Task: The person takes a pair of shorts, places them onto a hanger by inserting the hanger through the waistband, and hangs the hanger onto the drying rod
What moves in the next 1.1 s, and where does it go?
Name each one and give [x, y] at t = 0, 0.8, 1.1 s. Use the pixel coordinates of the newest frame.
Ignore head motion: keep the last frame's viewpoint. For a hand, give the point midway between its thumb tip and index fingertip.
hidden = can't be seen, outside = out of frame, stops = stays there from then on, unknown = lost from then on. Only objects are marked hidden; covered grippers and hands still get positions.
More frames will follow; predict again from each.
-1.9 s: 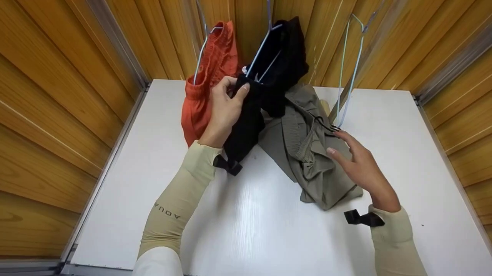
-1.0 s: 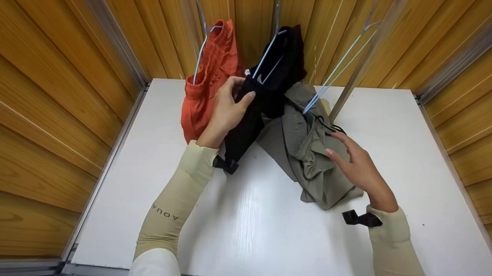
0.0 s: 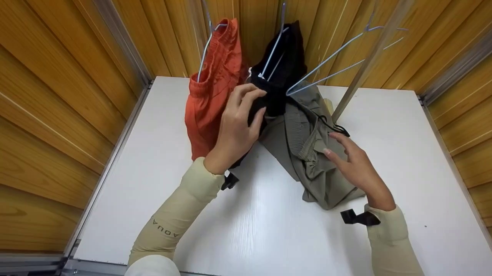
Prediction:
left hand: [270, 102] [279, 133] [281, 142]

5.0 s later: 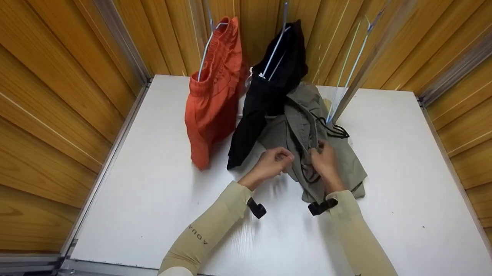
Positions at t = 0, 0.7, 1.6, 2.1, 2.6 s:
left hand: [297, 160] [307, 153] [310, 156] stops
right hand: [320, 147] [318, 149] [316, 152] [317, 157] [316, 162]

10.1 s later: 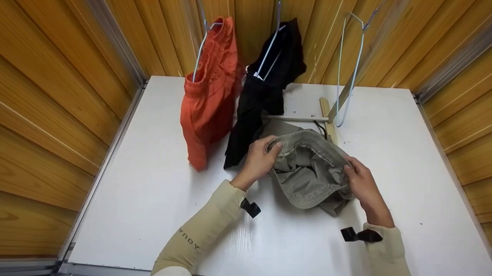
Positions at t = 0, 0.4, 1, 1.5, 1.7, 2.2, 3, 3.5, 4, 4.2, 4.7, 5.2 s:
blue wire hanger: [351, 61] [351, 61] [351, 61] [349, 61] [351, 60] [348, 61] [345, 56] [354, 53] [359, 58] [361, 61] [364, 73] [369, 82]
right hand: [349, 161] [348, 149] [349, 113] [346, 105] [347, 103] [351, 102] [358, 98] [366, 101] [377, 108] [382, 113] [391, 125] [406, 134]

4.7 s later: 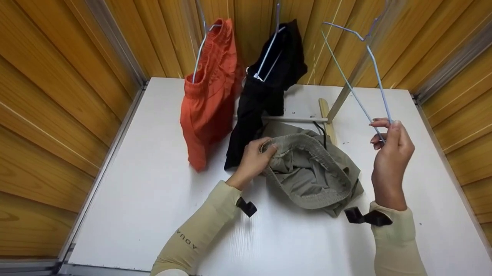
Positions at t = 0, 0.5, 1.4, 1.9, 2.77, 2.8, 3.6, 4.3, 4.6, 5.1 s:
blue wire hanger: [361, 74] [367, 83] [368, 90] [365, 100] [369, 125] [369, 126] [365, 145] [359, 154] [359, 155] [343, 156]
left hand: [281, 149] [282, 148] [279, 148] [275, 147] [272, 146] [272, 146] [273, 144] stops
right hand: [388, 125] [403, 134] [425, 143] [438, 153] [460, 169] [461, 170] [473, 173] [468, 176] [466, 176] [444, 177]

